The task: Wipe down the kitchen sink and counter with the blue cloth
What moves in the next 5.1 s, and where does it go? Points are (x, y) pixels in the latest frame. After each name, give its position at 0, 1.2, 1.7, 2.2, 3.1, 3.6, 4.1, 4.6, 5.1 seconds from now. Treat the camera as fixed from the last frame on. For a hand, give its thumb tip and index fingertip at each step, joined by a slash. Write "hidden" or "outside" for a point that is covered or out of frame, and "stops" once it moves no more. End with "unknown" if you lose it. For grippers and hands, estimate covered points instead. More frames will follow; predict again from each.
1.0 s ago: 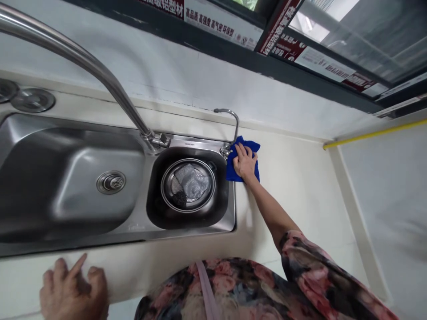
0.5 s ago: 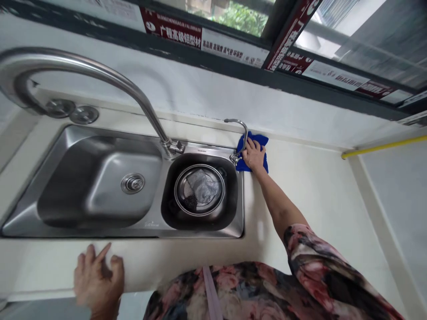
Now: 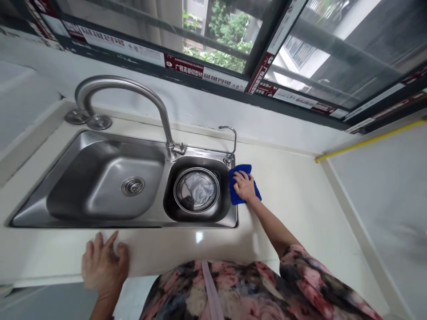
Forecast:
blue cloth: (244, 184) (244, 192) (244, 161) (242, 169) (243, 194) (242, 166) (241, 175) (245, 207) (233, 225)
right hand: (236, 183)/(232, 179) (239, 192)/(233, 185) (240, 161)/(237, 153) (236, 169)/(232, 164) (238, 195)/(234, 192) (238, 165)/(234, 163) (235, 176)/(232, 174) (239, 213)/(235, 211) (225, 228)/(221, 222)

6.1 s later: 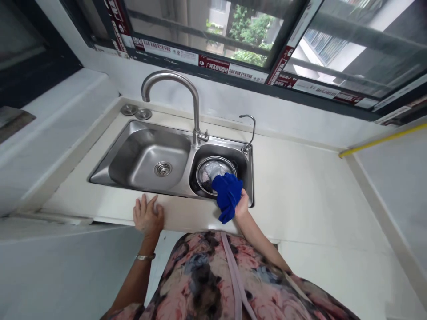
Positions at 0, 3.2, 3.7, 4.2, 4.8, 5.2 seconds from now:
blue cloth: (228, 195) hidden hidden (141, 203) (150, 181) (139, 167)
right hand: (237, 186)/(233, 188) (226, 209)/(221, 213) (198, 190)/(198, 186) (152, 188)/(147, 195) (159, 169)/(151, 173) (148, 159)/(142, 160)

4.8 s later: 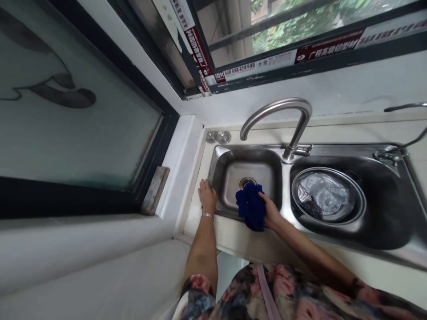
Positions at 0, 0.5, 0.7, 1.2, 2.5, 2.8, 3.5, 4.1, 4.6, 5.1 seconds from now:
blue cloth: (252, 206) (232, 186) (231, 180) (230, 167) hidden hidden (232, 162) (236, 204) (277, 176) (257, 185)
left hand: (212, 189)/(206, 180) (208, 181)/(206, 172) (206, 181)/(206, 173) (207, 181)/(207, 173) stops
right hand: (257, 193)/(250, 197) (238, 177)/(233, 179) unknown

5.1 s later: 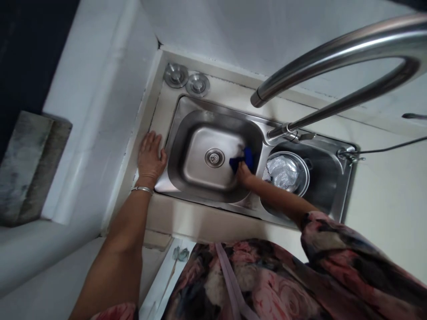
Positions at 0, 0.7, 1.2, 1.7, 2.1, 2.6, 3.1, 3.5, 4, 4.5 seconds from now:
blue cloth: (224, 161) (194, 168) (225, 137) (236, 155) (195, 128) (241, 140) (213, 134) (186, 129) (235, 128) (200, 121)

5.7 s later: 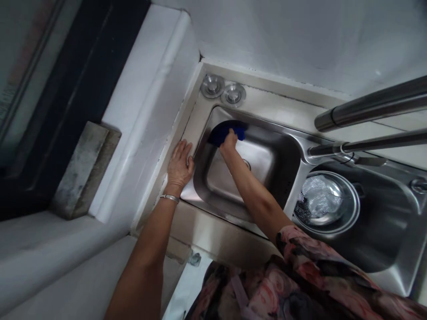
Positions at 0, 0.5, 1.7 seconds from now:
blue cloth: (226, 132) (205, 167) (197, 183)
right hand: (230, 133)/(227, 130) (199, 175)/(195, 169) (189, 196)/(188, 189)

